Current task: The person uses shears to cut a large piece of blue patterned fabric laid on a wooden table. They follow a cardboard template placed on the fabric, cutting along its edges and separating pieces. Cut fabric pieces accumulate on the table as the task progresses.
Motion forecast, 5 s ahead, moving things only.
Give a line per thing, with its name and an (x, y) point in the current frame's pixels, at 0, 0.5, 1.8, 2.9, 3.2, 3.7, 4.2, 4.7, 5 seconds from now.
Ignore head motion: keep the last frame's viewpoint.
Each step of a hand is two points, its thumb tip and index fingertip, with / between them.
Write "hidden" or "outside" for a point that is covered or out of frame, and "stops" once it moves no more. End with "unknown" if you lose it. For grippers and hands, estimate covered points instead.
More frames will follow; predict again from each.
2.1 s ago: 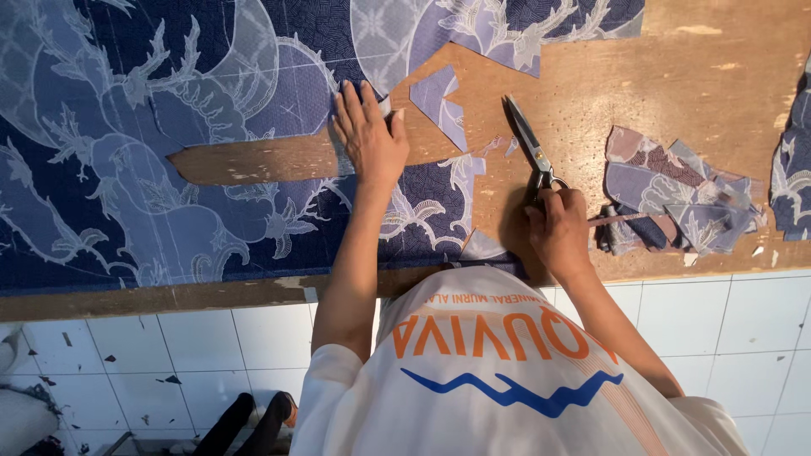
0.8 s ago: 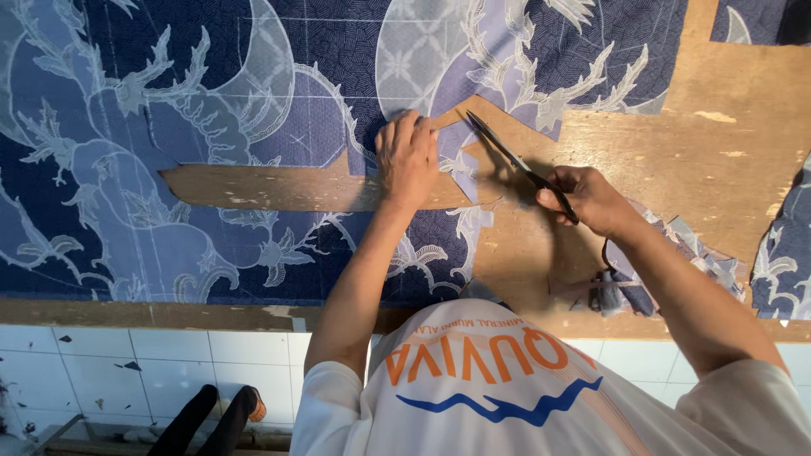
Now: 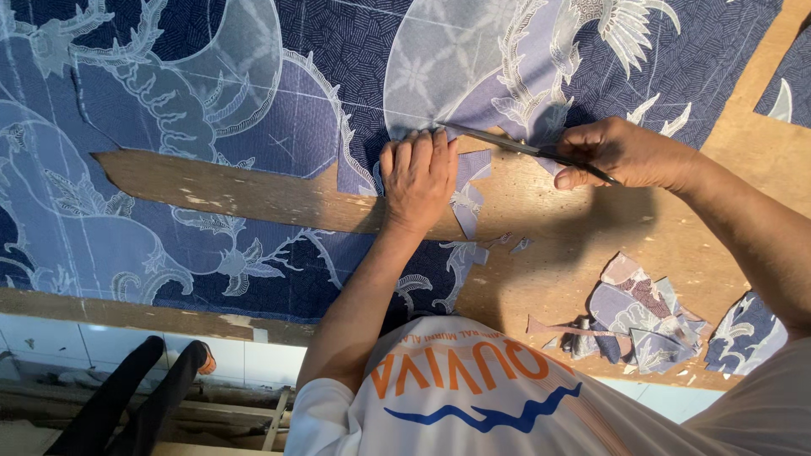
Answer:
black metal shears: (532, 151) (519, 139) (450, 118) (423, 108) (420, 106) (400, 99) (373, 91) (337, 85) (304, 80)
left hand: (454, 142)/(439, 129) (447, 145)/(445, 124) (447, 144)/(446, 129) (363, 138)/(319, 103) unknown
right hand: (557, 188)/(569, 175) (545, 179)/(559, 156) (476, 155)/(491, 141) (451, 146)/(466, 133) (446, 146)/(474, 134) (417, 140)/(452, 118) (390, 136)/(416, 111) (353, 125)/(393, 108) (322, 117)/(357, 104)

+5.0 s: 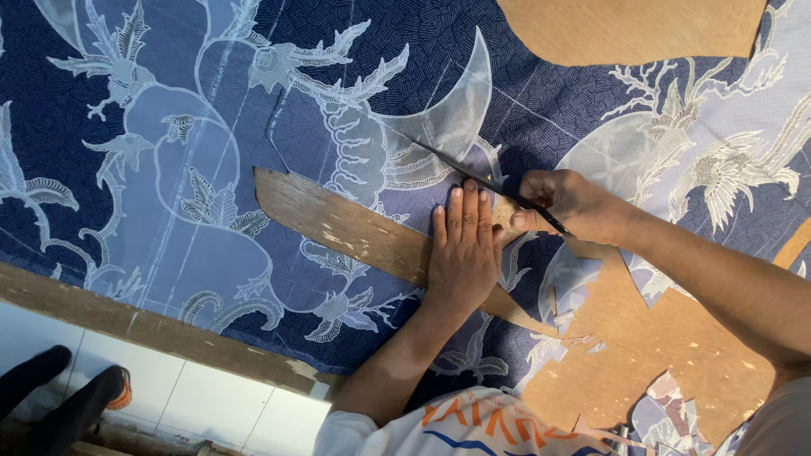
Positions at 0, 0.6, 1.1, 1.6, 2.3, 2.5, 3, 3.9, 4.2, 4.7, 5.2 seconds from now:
black metal shears: (492, 186) (466, 169) (449, 155) (426, 139) (407, 128) (404, 126) (448, 169) (566, 372) (564, 391) (591, 444) outside
lavender fabric piece with clipped corners: (374, 175) (374, 175) (374, 175) (374, 175) (374, 175) (374, 175) (390, 171) (364, 158) (369, 152) (533, 300) outside
left hand: (502, 232)/(481, 192) (507, 233)/(485, 197) (513, 235)/(491, 194) (516, 237)/(495, 194) (515, 239)/(494, 197) (517, 239)/(496, 197) (504, 227)/(495, 202) (392, 202)/(345, 159) (378, 181)/(346, 154) (514, 320)/(513, 320) (619, 451)/(622, 431)
right hand: (512, 223)/(529, 218) (478, 203)/(495, 197) (460, 181)/(480, 187) (440, 169)/(459, 170) (418, 158)/(442, 158) (412, 156)/(440, 156) (467, 212)/(483, 202) (549, 388)/(551, 394) (548, 401)/(547, 408) outside outside

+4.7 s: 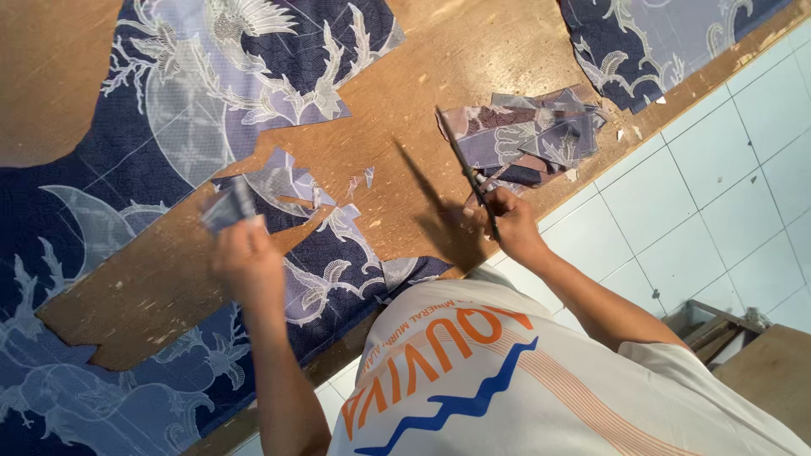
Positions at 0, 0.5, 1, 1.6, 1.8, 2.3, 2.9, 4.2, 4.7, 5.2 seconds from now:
black metal shears: (471, 177) (617, 133) (416, 181) (156, 340) (151, 329) (95, 327) (44, 323) outside outside outside
lavender fabric piece with clipped corners: (231, 206) (530, 136) (478, 141) stops
left hand: (258, 225)/(259, 227) (494, 150)/(485, 134) (218, 252)/(211, 243) (7, 264)/outside (25, 278)/outside outside outside outside outside outside
right hand: (468, 211)/(478, 211) (599, 150)/(609, 167) (416, 206)/(427, 205) (162, 367)/(196, 358) (151, 357)/(188, 350) (95, 345)/(134, 346) (32, 351)/(80, 348) outside/(31, 324) outside/(18, 313) outside

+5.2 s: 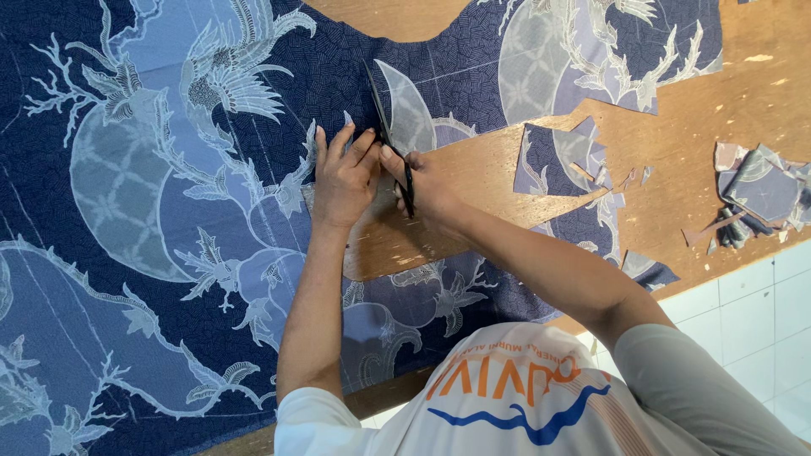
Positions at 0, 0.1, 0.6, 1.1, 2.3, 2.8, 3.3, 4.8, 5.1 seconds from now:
black metal shears: (388, 139) (387, 138) (381, 110) (390, 103) (594, 150) (586, 139) (586, 130) (587, 119) (584, 101)
left hand: (377, 163)/(381, 146) (377, 163)/(381, 144) (371, 164)/(380, 142) (378, 160)/(372, 152) (560, 105)/(563, 92) (565, 103)/(566, 94) (570, 105)/(572, 96) stops
right hand: (386, 150)/(396, 169) (383, 149)/(393, 167) (378, 114)/(380, 138) (380, 121)/(394, 142) (600, 162)/(592, 175) (592, 155)/(587, 170) (592, 148)/(588, 165) (594, 131)/(587, 153) (590, 112)/(579, 133)

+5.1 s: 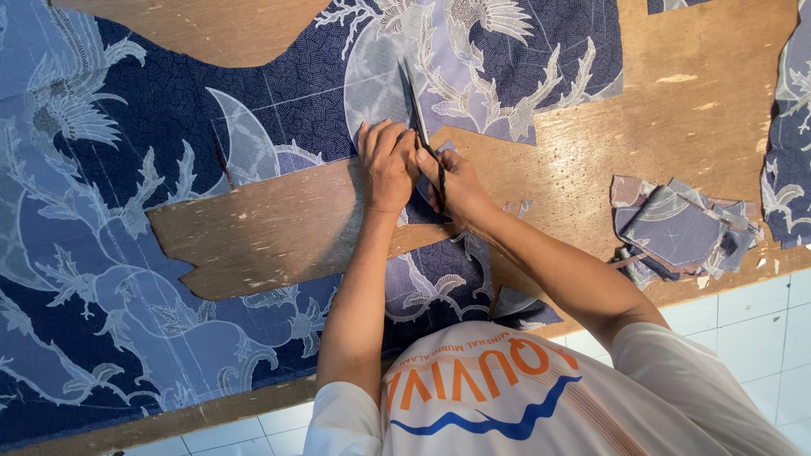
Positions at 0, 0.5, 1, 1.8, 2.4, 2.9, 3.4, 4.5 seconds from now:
black metal shears: (424, 139) (425, 135) (449, 141) (474, 66) (463, 49) (450, 50) (442, 49) (397, 60)
left hand: (415, 144)/(412, 133) (416, 147)/(413, 134) (409, 149)/(405, 136) (417, 143)/(411, 143) (419, 139)/(410, 108) stops
right hand: (421, 154)/(430, 172) (426, 152)/(433, 168) (458, 157)/(467, 172) (498, 83)/(511, 79) (490, 63)/(504, 47) (477, 65)/(487, 47) (469, 60)/(485, 48) (423, 72)/(442, 54)

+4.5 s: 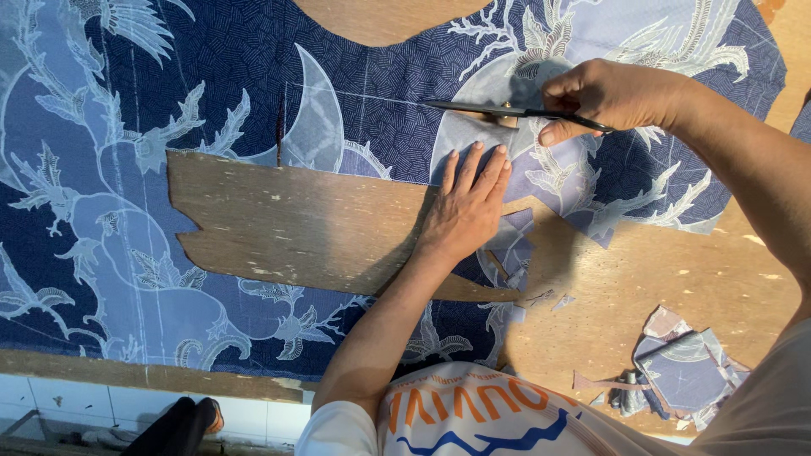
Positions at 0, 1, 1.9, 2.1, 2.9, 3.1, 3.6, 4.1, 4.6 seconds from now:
black metal shears: (520, 113) (456, 103) (401, 96) (399, 95) (377, 99) (372, 98) (560, 181) (563, 334) (554, 372)
rectangular navy and grey fabric strip: (393, 142) (393, 142) (393, 142) (393, 142) (393, 142) (393, 142) (395, 136) (420, 155) (386, 180)
left hand: (500, 196)/(506, 161) (496, 194)/(503, 160) (495, 194)/(503, 162) (496, 195)/(503, 162) (499, 197)/(504, 166) (500, 200)/(506, 168) (485, 222)/(497, 197) (411, 165)/(404, 115) (357, 240)/(335, 222)
right hand: (543, 143)/(567, 129) (474, 132)/(499, 122) (420, 130)/(459, 105) (415, 127)/(453, 108) (379, 127)/(423, 116) (378, 131)/(416, 121) (563, 213)/(576, 217) (560, 360)/(561, 363) (539, 391)/(543, 390)

